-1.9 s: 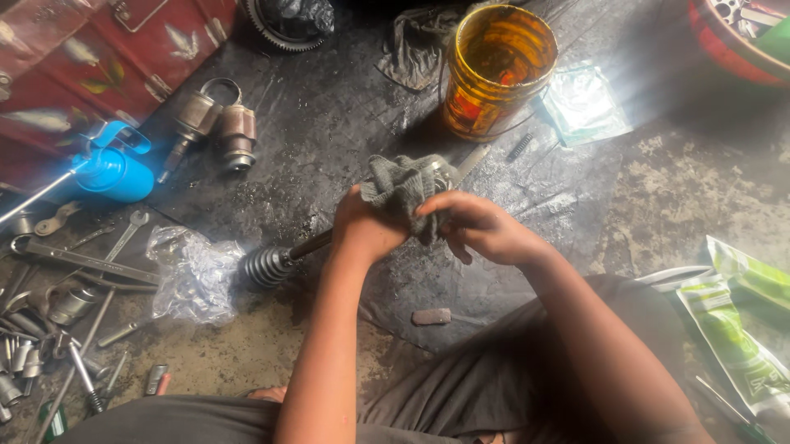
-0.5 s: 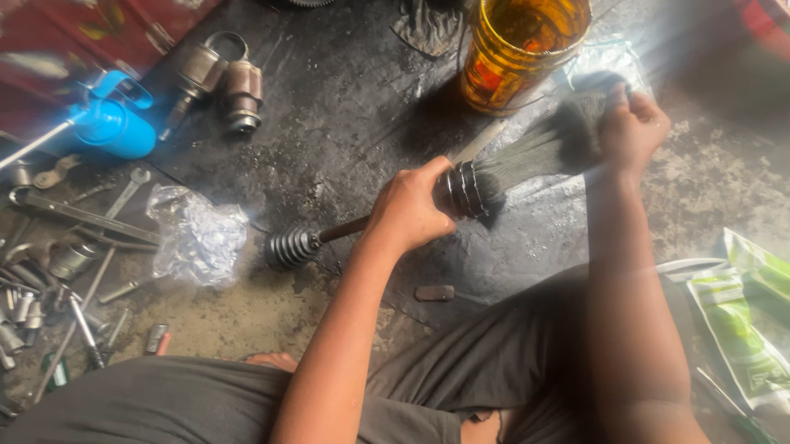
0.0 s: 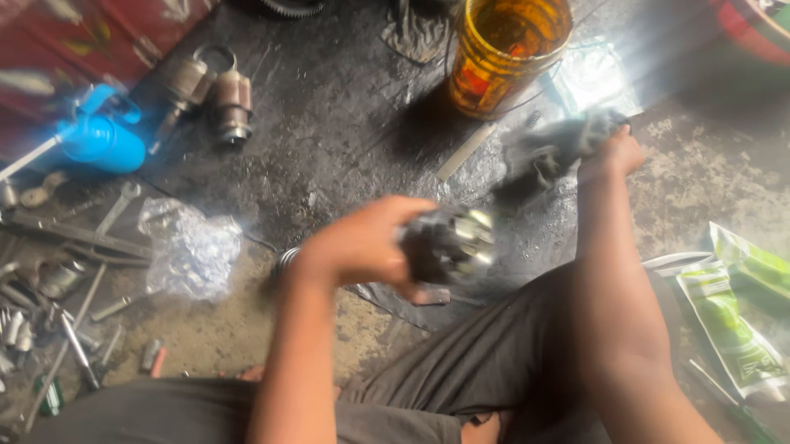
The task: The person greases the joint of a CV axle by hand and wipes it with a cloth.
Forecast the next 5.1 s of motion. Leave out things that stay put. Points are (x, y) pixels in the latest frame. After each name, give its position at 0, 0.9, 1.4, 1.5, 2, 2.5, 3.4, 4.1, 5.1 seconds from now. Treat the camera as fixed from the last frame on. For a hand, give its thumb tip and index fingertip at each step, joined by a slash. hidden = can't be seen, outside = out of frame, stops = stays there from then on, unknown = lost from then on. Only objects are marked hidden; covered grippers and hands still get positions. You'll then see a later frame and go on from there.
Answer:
CV axle with black rubber boots: (389, 250) (367, 196) (368, 220) (371, 221) (391, 216) (343, 256) (337, 230) (337, 241) (348, 244)
grey wiping cloth: (555, 150) (455, 255) (436, 282) (438, 278) (477, 309) (449, 287) (458, 244) (458, 239) (466, 242)
left hand: (418, 300)/(450, 234) (439, 206)/(428, 153) (430, 236)/(447, 206) (429, 238)/(452, 206) (465, 219)/(464, 195) (429, 241)/(429, 211) (416, 215)/(404, 159) (423, 227)/(412, 167) (418, 252)/(432, 200)
right hand: (624, 117)/(606, 115) (484, 242)/(475, 235) (459, 264)/(464, 260) (460, 271)/(463, 267) (486, 245)/(470, 231) (449, 251)/(440, 241) (485, 219)/(516, 166) (496, 182)/(489, 185) (474, 224)/(454, 199)

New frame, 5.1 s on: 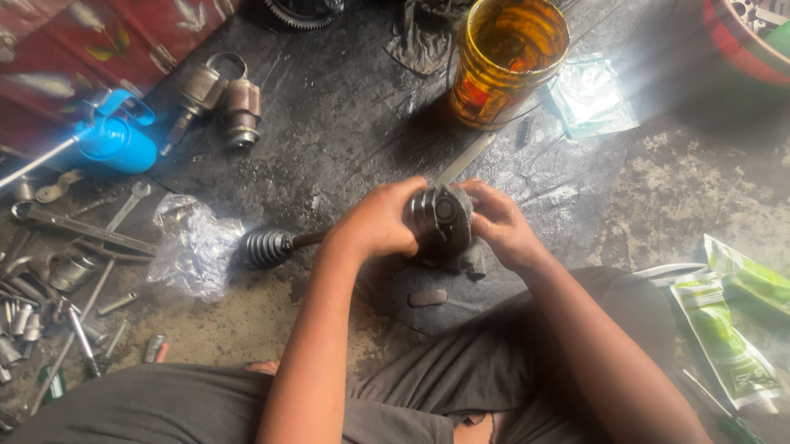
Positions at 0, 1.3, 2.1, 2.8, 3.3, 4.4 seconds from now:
grey wiping cloth: (459, 234) (459, 247) (457, 253) (459, 246) (492, 207) (458, 224)
left hand: (412, 243)/(426, 193) (420, 232)/(425, 201) (415, 233)/(414, 199) (409, 223)/(411, 188) (405, 216)/(407, 178) (441, 180)/(443, 198)
right hand: (466, 216)/(448, 192) (458, 232)/(447, 208) (450, 233)/(442, 204) (469, 208)/(465, 195) (534, 167)/(504, 164) (542, 150)/(532, 136)

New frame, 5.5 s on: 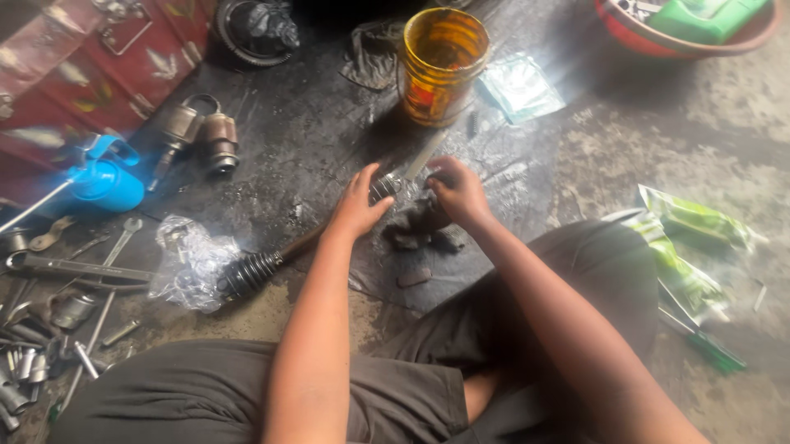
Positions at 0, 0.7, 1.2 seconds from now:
CV axle with black rubber boots: (316, 237) (319, 227) (317, 221)
right hand: (432, 182)/(432, 167) (410, 168)/(408, 158) (402, 166)/(399, 163)

